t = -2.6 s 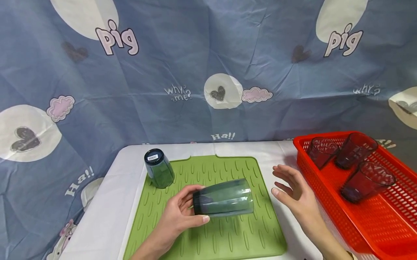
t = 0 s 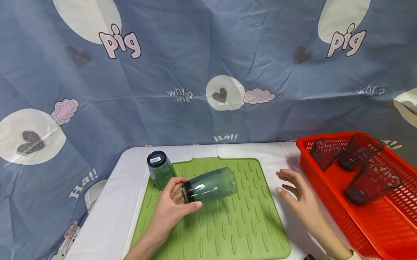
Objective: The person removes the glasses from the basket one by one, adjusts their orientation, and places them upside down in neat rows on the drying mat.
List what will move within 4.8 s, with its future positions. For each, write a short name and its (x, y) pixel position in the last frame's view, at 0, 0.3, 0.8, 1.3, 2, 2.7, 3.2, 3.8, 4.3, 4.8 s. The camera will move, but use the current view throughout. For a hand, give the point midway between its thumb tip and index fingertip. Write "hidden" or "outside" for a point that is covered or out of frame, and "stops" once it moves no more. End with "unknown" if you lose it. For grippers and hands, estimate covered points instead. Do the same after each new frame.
dark teal drinking glass: (210, 186) (208, 185) (204, 185) (201, 184) (194, 181) (195, 178) (196, 174) (195, 170) (195, 168) (196, 167)
left hand: (191, 192) (188, 190) (187, 187) (184, 184) (178, 180) (183, 172) (183, 166) (184, 162) (187, 159) (189, 158)

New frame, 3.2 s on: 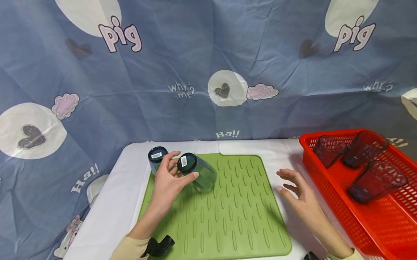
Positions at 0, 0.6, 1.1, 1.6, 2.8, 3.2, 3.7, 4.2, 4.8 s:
dark teal drinking glass: (197, 171) (197, 167) (197, 164) (198, 163) (202, 164) stops
left hand: (184, 163) (186, 159) (188, 156) (191, 154) (197, 154) (196, 155) (195, 155) (192, 157) (187, 164)

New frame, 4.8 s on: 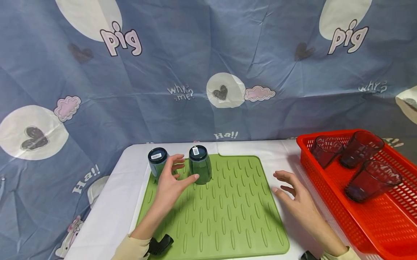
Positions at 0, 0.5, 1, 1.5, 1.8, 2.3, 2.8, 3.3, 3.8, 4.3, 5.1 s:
left hand: (187, 165) (184, 174) (189, 184) (193, 189) (197, 192) (202, 193) (208, 197) (204, 195) (204, 194) (205, 196) (206, 197)
right hand: (270, 180) (270, 181) (271, 179) (270, 180) (268, 181) (264, 184) (263, 186) (266, 186) (273, 189) (294, 185) (320, 168)

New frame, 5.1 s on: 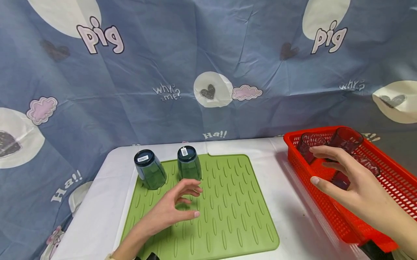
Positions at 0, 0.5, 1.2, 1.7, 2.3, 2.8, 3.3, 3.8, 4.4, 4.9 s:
right hand: (306, 165) (320, 151) (331, 148) (338, 148) (350, 148) (350, 153) (348, 159) (347, 163) stops

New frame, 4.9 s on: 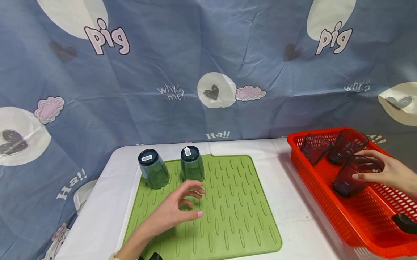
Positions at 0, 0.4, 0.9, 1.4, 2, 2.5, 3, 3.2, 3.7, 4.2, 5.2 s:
dark teal drinking glass: (358, 176) (355, 173) (364, 168) (366, 162) (365, 156) (364, 151) (360, 150) (358, 149) (348, 151) (338, 155) (313, 159)
left hand: (199, 198) (198, 196) (197, 194) (197, 194) (196, 192) (196, 191) (196, 191) stops
right hand: (348, 164) (347, 162) (356, 157) (357, 152) (362, 148) (365, 144) (365, 143) (365, 141) (360, 145) (352, 151) (328, 156)

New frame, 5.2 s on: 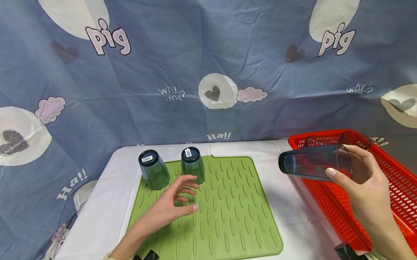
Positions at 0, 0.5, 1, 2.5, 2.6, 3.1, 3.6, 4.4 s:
dark teal drinking glass: (315, 162) (309, 164) (296, 168) (268, 182) (266, 183) (259, 190) (250, 196) (238, 205)
left hand: (194, 191) (193, 191) (193, 190) (204, 196) (205, 198) (209, 202) (212, 204) (217, 208)
right hand: (330, 159) (326, 161) (318, 161) (287, 174) (286, 175) (278, 181) (269, 187) (256, 196)

